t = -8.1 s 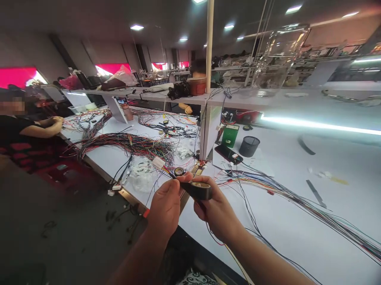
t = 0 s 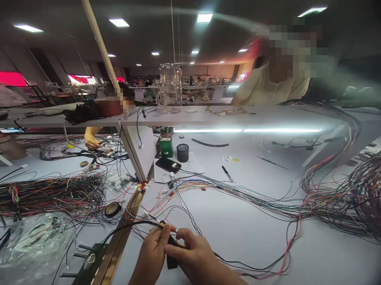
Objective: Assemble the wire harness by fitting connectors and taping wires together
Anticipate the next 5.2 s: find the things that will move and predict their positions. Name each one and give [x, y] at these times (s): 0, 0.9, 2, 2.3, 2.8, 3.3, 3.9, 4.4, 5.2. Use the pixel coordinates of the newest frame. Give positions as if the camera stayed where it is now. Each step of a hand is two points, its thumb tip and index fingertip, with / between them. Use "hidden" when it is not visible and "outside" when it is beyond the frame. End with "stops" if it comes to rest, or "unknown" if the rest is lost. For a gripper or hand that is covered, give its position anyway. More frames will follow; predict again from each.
black tape roll: [172, 253] [192, 242] [203, 230] [195, 235] [205, 231] [201, 234] [218, 218] [230, 207] [235, 207]
black taped cable with yellow wire ends: [155, 224] [162, 225] [171, 216] [191, 212] [177, 202] [178, 226] [174, 234] [166, 245] outside
red and black wire harness: [223, 260] [223, 260] [223, 260] [223, 260] [223, 260] [223, 260] [223, 260] [223, 260] [207, 252]
left hand: [169, 226]/[174, 231] [169, 220]/[175, 219] [179, 213]/[188, 215] [200, 219]/[205, 225] [183, 201]/[189, 204] [194, 234]/[194, 235] [188, 232]/[189, 246] [190, 252]/[188, 249] [121, 265]/[118, 279]
right hand: [181, 256]/[167, 252] [190, 236]/[186, 234] [199, 233]/[194, 222] [191, 232]/[186, 222] [204, 233]/[199, 229] [202, 242]/[194, 229] [193, 252]/[193, 265] [223, 225]/[215, 210] [218, 251]/[213, 239]

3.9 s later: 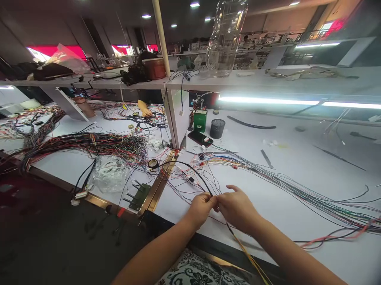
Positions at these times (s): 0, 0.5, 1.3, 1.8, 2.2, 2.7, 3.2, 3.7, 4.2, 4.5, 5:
black tape roll: [246, 194] [261, 188] [268, 190] stops
black taped cable with yellow wire ends: [209, 191] [203, 196] [195, 224] [220, 216] [225, 216] [229, 212] [228, 211] [212, 220] stops
red and black wire harness: [292, 241] [292, 241] [244, 213] [256, 205] [269, 196] [264, 196] [266, 193] [267, 193] [259, 198] [254, 192] [239, 196]
left hand: [217, 195]/[216, 205] [219, 210]/[216, 207] [161, 200]/[159, 207] [214, 217]/[217, 203] [219, 207]/[225, 208] [225, 210]/[222, 205] [219, 207]/[228, 196] [216, 195]/[215, 195] [216, 174]/[229, 167] [214, 186]/[220, 176] [172, 170]/[171, 172]
right hand: [220, 210]/[219, 219] [252, 200]/[245, 186] [242, 218]/[237, 208] [243, 213]/[237, 208] [245, 213]/[239, 207] [248, 217]/[242, 208] [238, 216]/[233, 200] [232, 211]/[225, 202] [227, 216]/[223, 200] [228, 208]/[222, 200] [222, 209]/[220, 212]

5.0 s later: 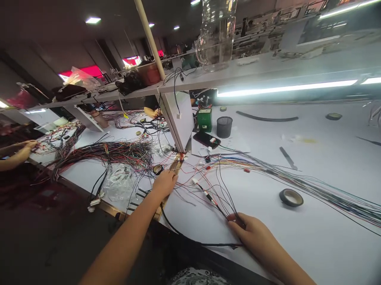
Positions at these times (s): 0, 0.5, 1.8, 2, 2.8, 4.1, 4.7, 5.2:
black taped cable with yellow wire ends: [205, 244] [205, 244] [196, 231] [200, 231] [204, 235] [205, 232] [212, 233] [212, 233]
red and black wire harness: [237, 221] [241, 222] [252, 232] [260, 239] [246, 241] [243, 235] [255, 239] [254, 238]
left hand: [177, 176]/[176, 177] [180, 168]/[183, 166] [235, 230]/[233, 229] [238, 236]/[242, 223] [241, 251]/[242, 241] [233, 224]/[236, 221] [238, 225]/[247, 226] [242, 223]/[249, 223]
right hand: [231, 220]/[229, 224] [235, 219]/[237, 224] [253, 243]/[247, 222] [273, 252]/[259, 243] [374, 280]/[335, 251] [257, 240]/[251, 238] [265, 224]/[263, 223] [261, 233]/[254, 226]

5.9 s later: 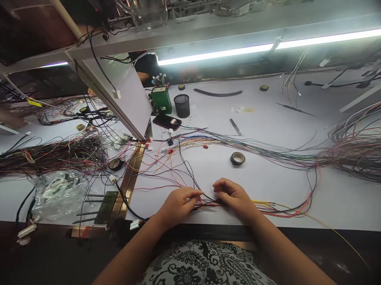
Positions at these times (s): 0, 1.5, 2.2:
black taped cable with yellow wire ends: [173, 214] [173, 218] [180, 219]
red and black wire harness: [212, 202] [201, 204] [200, 207]
left hand: [199, 200]/[205, 196] [196, 208]/[203, 197] outside
right hand: [220, 194]/[214, 188] [206, 205]/[201, 208] [205, 211]/[200, 210]

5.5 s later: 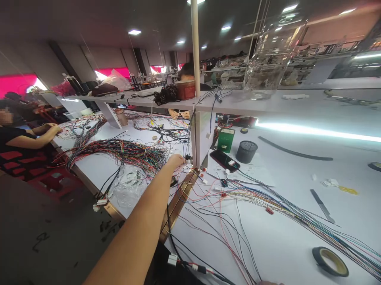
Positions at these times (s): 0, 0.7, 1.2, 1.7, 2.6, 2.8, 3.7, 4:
small black connector with red lead: [187, 158] [51, 35] [152, 234] [190, 235] [200, 245] [200, 246] [190, 234] [190, 238]
left hand: [187, 161]/[185, 159] [74, 53]/[68, 33] [164, 255]/[162, 236] [189, 227]/[197, 231] [195, 238]/[204, 240] [200, 250]/[206, 245] [192, 240]/[196, 227] [206, 251]/[205, 244]

